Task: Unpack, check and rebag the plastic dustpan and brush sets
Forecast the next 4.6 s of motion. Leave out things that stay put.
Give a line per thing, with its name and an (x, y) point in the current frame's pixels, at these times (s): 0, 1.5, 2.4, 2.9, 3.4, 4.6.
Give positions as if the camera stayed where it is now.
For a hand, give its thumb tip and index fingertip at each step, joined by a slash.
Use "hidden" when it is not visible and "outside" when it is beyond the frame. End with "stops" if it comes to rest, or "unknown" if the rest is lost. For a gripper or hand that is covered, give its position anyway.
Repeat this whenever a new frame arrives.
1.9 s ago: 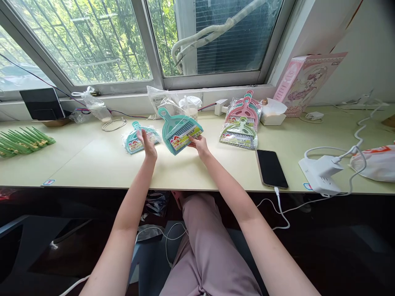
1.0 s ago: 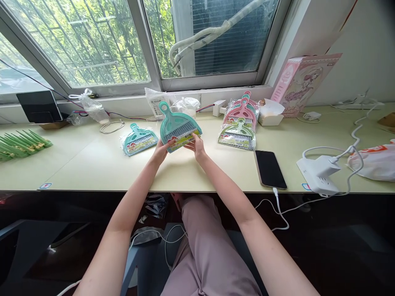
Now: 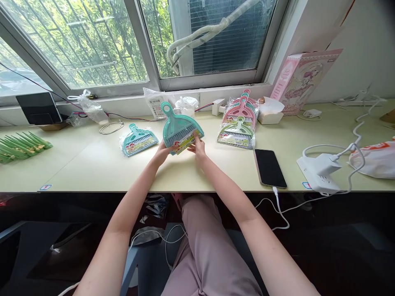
teal dustpan and brush set in clear bag: (181, 132) (181, 129) (177, 130) (168, 132) (177, 134) (175, 129)
left hand: (179, 147)/(176, 136) (178, 142)/(173, 133) (176, 143)/(171, 135) (162, 145)/(161, 140) (172, 147)/(172, 142) (166, 137)/(166, 137)
right hand: (194, 132)/(192, 138) (184, 140)/(187, 139) (182, 139)/(183, 140) (186, 137)/(184, 138) (190, 133)/(191, 130) (187, 133)/(189, 133)

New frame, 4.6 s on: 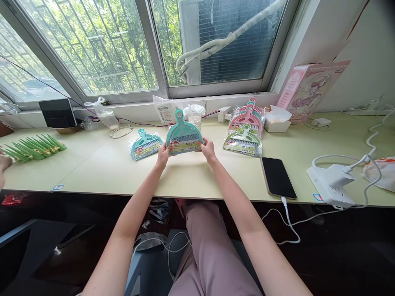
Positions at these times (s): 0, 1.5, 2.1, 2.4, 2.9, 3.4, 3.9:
teal dustpan and brush set in clear bag: (183, 136) hidden (147, 144) (142, 147) (142, 146) (144, 141) (145, 142)
green dustpan: (244, 141) (244, 141) (240, 140) (237, 143) (237, 141) (200, 132) (187, 143)
green hand brush with grey bristles: (244, 141) (244, 141) (240, 139) (237, 142) (237, 139) (200, 131) (187, 142)
colourful printed label card: (242, 148) (242, 148) (236, 147) (234, 149) (235, 148) (201, 141) (188, 152)
clear plastic bag: (243, 144) (243, 144) (239, 142) (237, 144) (236, 143) (200, 134) (187, 144)
right hand: (194, 139)/(196, 139) (230, 138)/(227, 130) (252, 143)/(259, 138) (254, 146)/(255, 142) (257, 140)/(255, 136) (213, 128)/(213, 127) (205, 138)/(201, 136)

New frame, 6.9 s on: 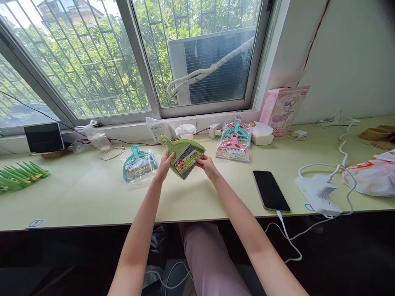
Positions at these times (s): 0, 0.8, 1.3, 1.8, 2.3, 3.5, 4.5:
green dustpan: (185, 155) (183, 157) (187, 161) (180, 173) (183, 176) (191, 168) (183, 158)
green hand brush with grey bristles: (185, 154) (187, 160) (191, 167) (218, 169) (217, 172) (191, 169) (183, 159)
colourful printed label card: (188, 160) (217, 173) (217, 173) hidden hidden hidden (210, 171)
left hand: (172, 151)/(173, 149) (180, 159)/(179, 155) (180, 157)/(182, 153) (174, 161)/(172, 167) (177, 165)/(175, 165) (187, 162)/(187, 158) (174, 157)/(174, 157)
right hand: (192, 157)/(195, 156) (188, 160)/(189, 156) (189, 158)/(191, 158) (216, 160)/(219, 160) (222, 160)/(221, 158) (194, 159)/(196, 154) (210, 167)/(210, 161)

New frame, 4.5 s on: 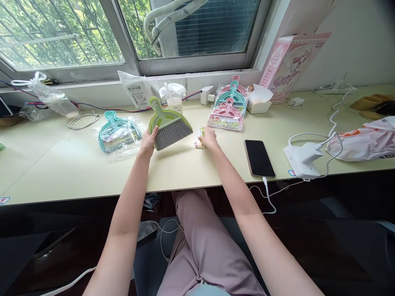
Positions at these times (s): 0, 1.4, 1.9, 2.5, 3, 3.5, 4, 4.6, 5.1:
green dustpan: (169, 127) (177, 127) (175, 125) (178, 126) (171, 136) (173, 135) (174, 126) (178, 120) (180, 122)
green hand brush with grey bristles: (170, 128) (177, 126) (175, 124) (178, 125) (168, 135) (171, 134) (173, 125) (178, 119) (180, 121)
colourful printed label card: (199, 141) (185, 134) (182, 131) (185, 132) (178, 139) (180, 139) (180, 132) (182, 130) (183, 133)
clear plastic bag: (122, 142) (122, 142) (122, 142) (121, 140) (137, 125) (150, 119) (150, 114) (172, 115) (179, 120)
left hand: (158, 125)/(159, 126) (177, 136)/(166, 127) (172, 132)/(164, 123) (149, 126)/(138, 124) (140, 130)/(140, 131) (156, 128)/(155, 125) (153, 121)/(152, 116) (171, 127)/(174, 125) (178, 136)/(175, 126)
right hand: (200, 138)/(201, 131) (181, 132)/(189, 139) (182, 130)/(184, 131) (184, 131)/(186, 131) (177, 137)/(179, 136) (178, 136)/(181, 136) (181, 131)/(183, 132) (184, 130)/(186, 129) (194, 126)/(196, 126)

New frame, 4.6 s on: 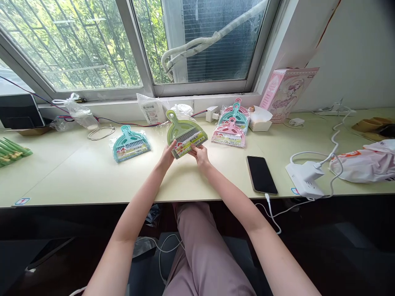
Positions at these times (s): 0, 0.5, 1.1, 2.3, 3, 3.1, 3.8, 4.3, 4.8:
green dustpan: (185, 135) (187, 137) (181, 135) (185, 133) (185, 134) (185, 135) (168, 132) (182, 139) (188, 134)
green hand brush with grey bristles: (185, 134) (187, 136) (181, 134) (185, 133) (184, 133) (184, 134) (168, 131) (182, 138) (188, 134)
colourful printed label card: (189, 144) (189, 147) (185, 143) (188, 142) (188, 142) (189, 142) (172, 139) (185, 148) (188, 143)
clear plastic bag: (181, 132) (186, 135) (180, 134) (185, 133) (185, 134) (185, 135) (168, 133) (182, 140) (188, 135)
left hand: (179, 141)/(182, 139) (185, 149)/(182, 140) (182, 147)/(178, 136) (184, 146)/(181, 141) (184, 147)/(182, 141) (185, 148)/(183, 142) (165, 146)/(165, 141) (179, 152)/(179, 145) (184, 153)/(176, 134)
right hand: (190, 144)/(192, 143) (199, 141)/(201, 140) (188, 142)/(191, 141) (191, 145)/(194, 141) (189, 145)/(193, 141) (189, 145)/(193, 141) (196, 141)/(189, 138) (196, 138)/(197, 140) (200, 137)/(202, 138)

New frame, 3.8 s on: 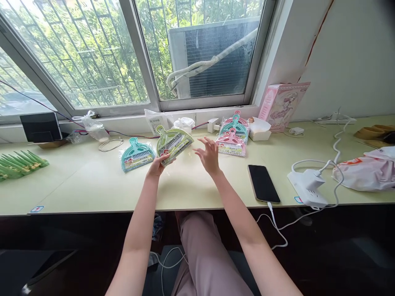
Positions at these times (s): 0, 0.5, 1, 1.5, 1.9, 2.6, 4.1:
green dustpan: (173, 143) (185, 150) (191, 145) (189, 142) (188, 143) (189, 145) (139, 156)
green hand brush with grey bristles: (173, 142) (185, 149) (191, 145) (189, 141) (188, 142) (189, 145) (139, 155)
colourful printed label card: (177, 150) (188, 158) (191, 153) (190, 150) (188, 151) (188, 155) (141, 163)
clear plastic bag: (173, 144) (185, 150) (191, 146) (189, 142) (188, 144) (189, 146) (139, 157)
left hand: (169, 156)/(169, 151) (182, 162)/(183, 155) (187, 162)/(180, 145) (182, 152)/(179, 148) (178, 149)/(179, 152) (179, 151)/(182, 154) unknown
right hand: (198, 151)/(192, 149) (198, 148)/(199, 150) (202, 147)/(204, 149) (200, 146)/(201, 148) (200, 149)/(200, 149) (196, 150)/(198, 150) (242, 152)/(246, 146)

